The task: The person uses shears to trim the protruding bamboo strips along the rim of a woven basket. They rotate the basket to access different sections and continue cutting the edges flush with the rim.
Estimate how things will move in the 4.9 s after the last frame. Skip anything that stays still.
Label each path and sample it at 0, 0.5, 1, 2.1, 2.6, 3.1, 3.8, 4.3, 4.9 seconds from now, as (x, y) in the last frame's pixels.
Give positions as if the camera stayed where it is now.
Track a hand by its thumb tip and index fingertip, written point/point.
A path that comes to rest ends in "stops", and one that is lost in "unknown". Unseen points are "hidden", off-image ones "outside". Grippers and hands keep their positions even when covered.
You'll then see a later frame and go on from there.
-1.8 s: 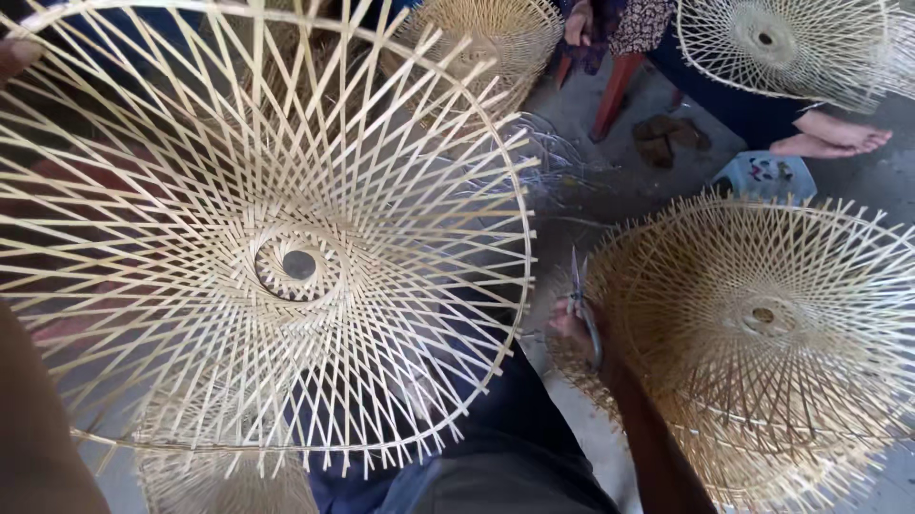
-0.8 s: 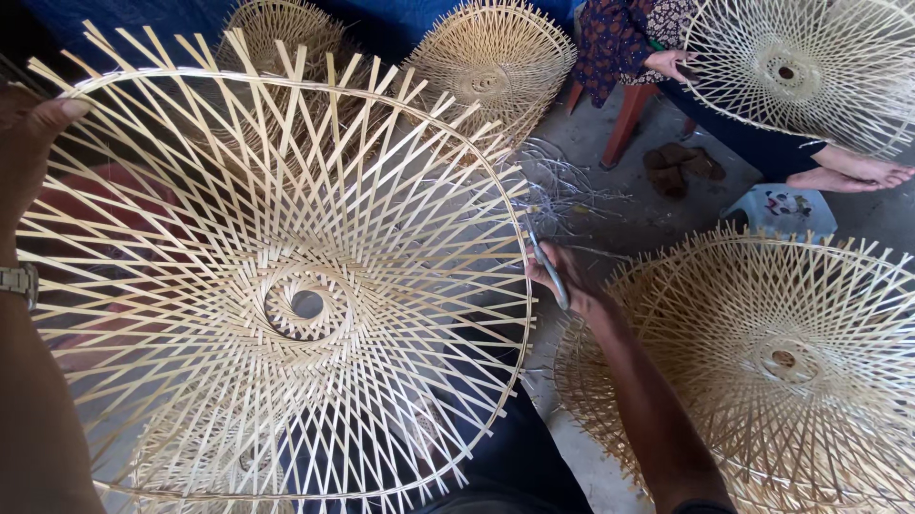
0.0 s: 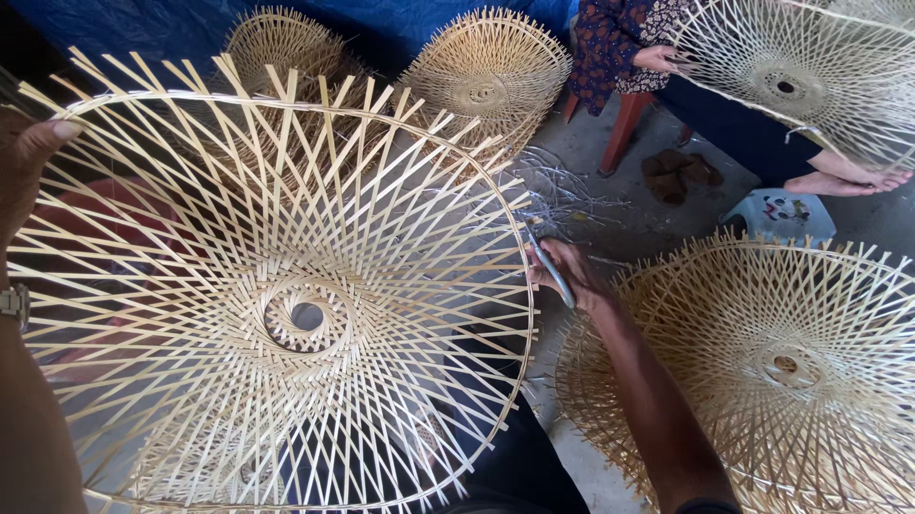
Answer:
grey metal shears: (546, 261) (544, 261) (549, 258) (544, 247) (550, 252) (552, 248) (540, 229) stops
left hand: (92, 124)/(87, 123) (71, 125)/(65, 90) (69, 137)/(62, 114) (45, 136)/(41, 149) (36, 137)/(35, 148) (44, 135)/(37, 153) (40, 127)/(30, 143) (40, 139)/(22, 164) (34, 136)/(21, 159)
right hand: (529, 274)/(532, 252) (522, 269)/(526, 253) (530, 270)/(535, 253) (525, 265)/(541, 247) (531, 270)/(549, 254) (533, 270)/(562, 259) (517, 247)/(536, 229) (523, 254)/(529, 230) (522, 257)/(544, 239)

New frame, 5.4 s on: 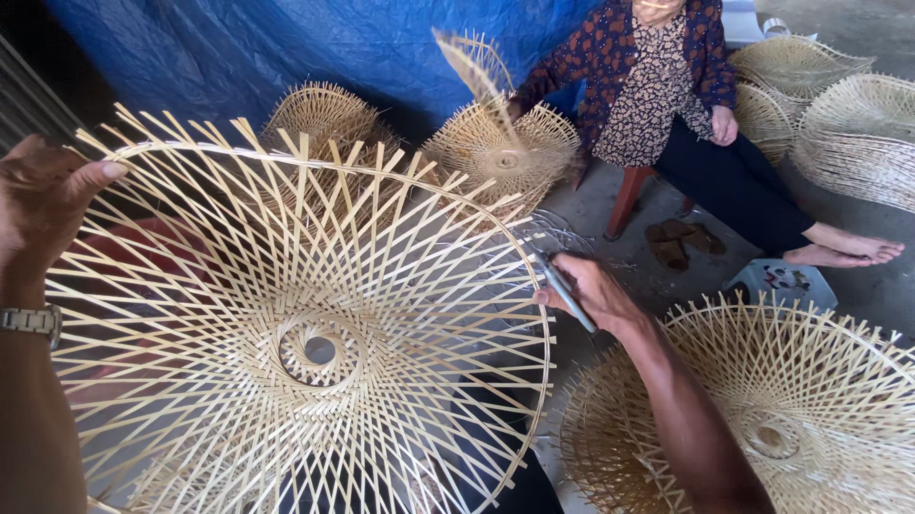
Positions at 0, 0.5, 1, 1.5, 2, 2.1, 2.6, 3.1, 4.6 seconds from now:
round woven bamboo basket: (319, 350) (313, 348) (321, 341) (373, 321) (410, 339) (411, 334) (405, 319) (411, 323) (391, 341)
grey metal shears: (556, 286) (567, 286) (555, 318) (577, 315) (579, 338) (584, 338) (587, 356) (597, 364) (584, 339)
left hand: (124, 171)/(106, 190) (105, 187)/(93, 195) (127, 192)/(105, 178) (191, 453)/(81, 479) (295, 462)/(228, 487) (276, 465)/(219, 499) (309, 476)/(275, 472) outside/(315, 456) (315, 498)/(294, 467)
right hand: (532, 300)/(553, 288) (551, 304)/(569, 291) (528, 327)/(522, 322) (549, 324)/(552, 320) (554, 339)/(561, 335) (558, 341)/(565, 336) (562, 352)/(564, 354) (574, 361)/(576, 360) (567, 325)/(565, 334)

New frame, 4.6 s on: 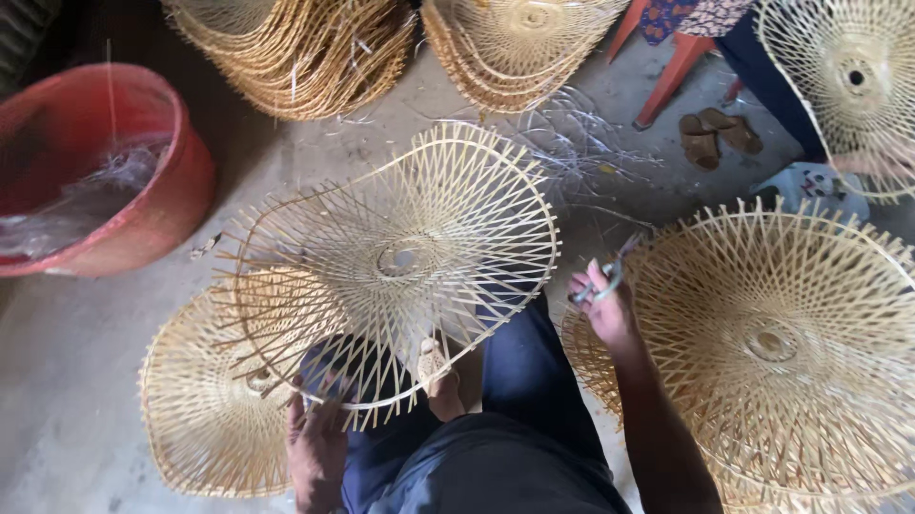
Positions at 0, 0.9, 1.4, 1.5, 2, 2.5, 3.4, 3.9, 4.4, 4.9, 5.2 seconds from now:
round woven bamboo basket: (403, 260) (360, 275) (362, 282) (359, 283) (378, 285) (219, 235) (212, 257) (228, 265) (233, 260) (236, 265) (239, 267)
grey metal shears: (609, 274) (565, 281) (568, 311) (566, 313) (569, 324) (569, 325) (512, 302) (496, 295) (495, 285) (491, 277) (492, 278)
left hand: (324, 407)/(303, 377) (286, 461)/(262, 428) (240, 402)/(210, 391) (324, 338)/(314, 312) (432, 280)/(378, 244) (317, 232)/(210, 198) (309, 257)/(216, 219) (328, 255)/(238, 219) (339, 255)/(244, 216) (342, 257)/(249, 221) (341, 260)/(247, 223)
right hand: (594, 258)/(588, 267) (539, 307)/(542, 294) (539, 333)/(544, 315) (535, 335)/(542, 319) (538, 344)/(548, 330) (554, 342)/(583, 333) (499, 315)/(498, 291) (479, 305)/(486, 284) (480, 290)/(485, 272) (477, 280)/(482, 272) (479, 282)/(485, 275)

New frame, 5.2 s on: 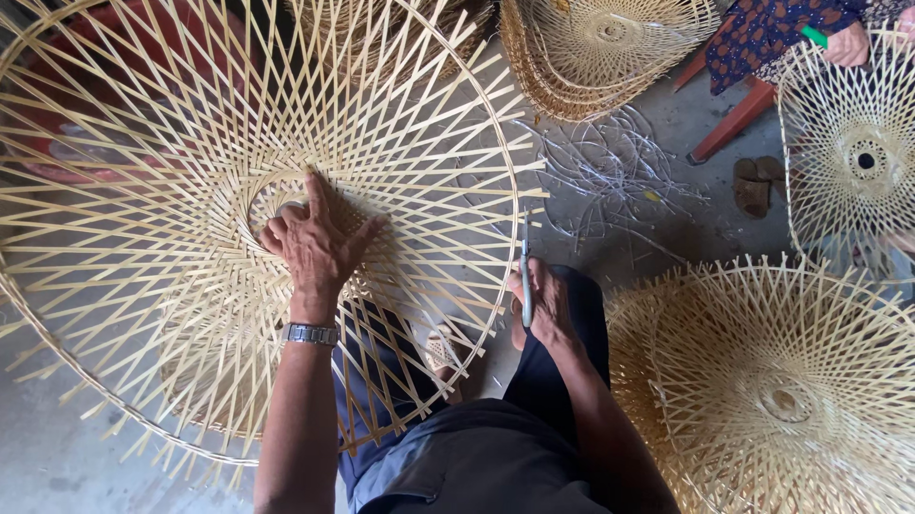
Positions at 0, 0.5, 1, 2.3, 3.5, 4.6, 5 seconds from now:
grey metal shears: (525, 273) (527, 266) (524, 273) (532, 264) (533, 254) (528, 253) (531, 269)
left hand: (384, 223)/(302, 168) (383, 228)/(295, 171) (382, 227)/(297, 168) (386, 238)/(312, 171) (385, 239)/(316, 170) (382, 250)/(318, 175) (377, 254)/(315, 179)

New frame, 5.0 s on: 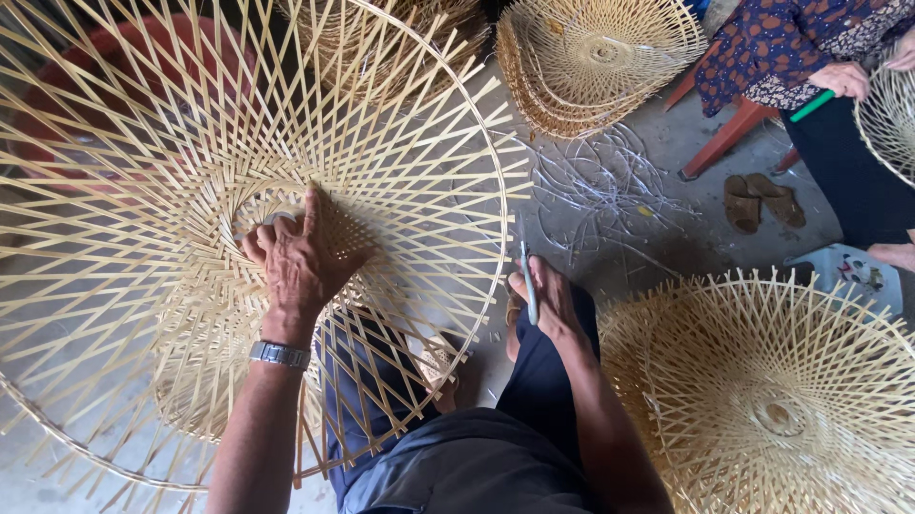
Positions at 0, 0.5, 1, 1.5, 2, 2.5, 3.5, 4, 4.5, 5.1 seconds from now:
round woven bamboo basket: (272, 221) (275, 223) (276, 228) (273, 223) (272, 221) (273, 222) (270, 229) (262, 230) (254, 227) (262, 231)
grey metal shears: (528, 274) (522, 260) (519, 267) (517, 263) (518, 263) (516, 268) (514, 269) (512, 272) (517, 276) (511, 260)
left hand: (375, 259)/(315, 186) (377, 266)/(318, 190) (375, 271)/(313, 192) (372, 275)/(316, 192) (372, 278)/(316, 191) (367, 278)/(317, 193) (364, 287)/(316, 201) (363, 280)/(296, 196) (357, 275)/(292, 190) (362, 282)/(303, 199)
right hand: (513, 273)/(523, 261) (507, 264)/(521, 263) (503, 270)/(517, 270) (502, 265)/(512, 256) (503, 266)/(512, 273) (504, 279)/(512, 276) (499, 268)/(509, 261) (498, 278)/(506, 277) (503, 276)/(511, 262) (496, 262)/(506, 256)

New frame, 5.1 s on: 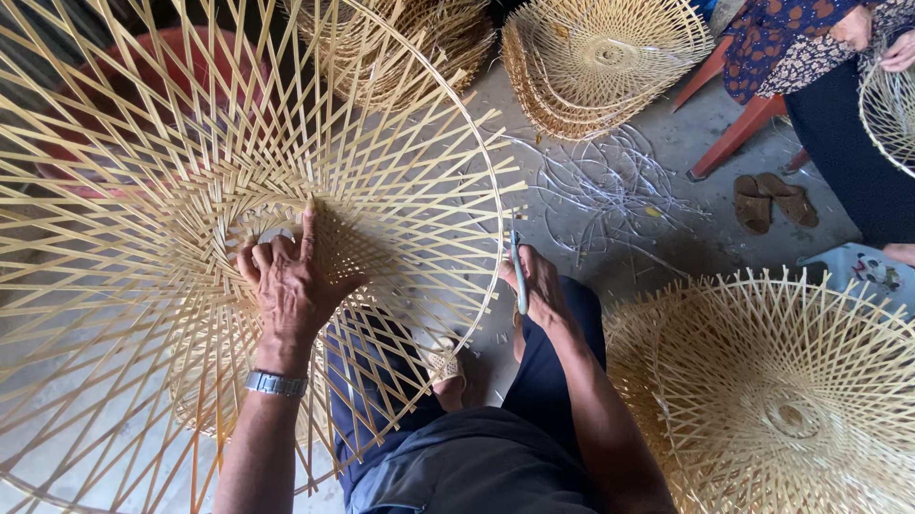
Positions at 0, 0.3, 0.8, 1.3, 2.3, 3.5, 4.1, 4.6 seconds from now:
round woven bamboo basket: (269, 236) (267, 235) (263, 232) (259, 232) (252, 233) (262, 243) (248, 251) (235, 245)
left hand: (368, 285)/(309, 204) (368, 282)/(306, 202) (366, 280)/(301, 199) (366, 274)/(297, 198) (361, 275)/(289, 200) (363, 293)/(305, 214) (366, 271)/(269, 215) (357, 267)/(257, 210)

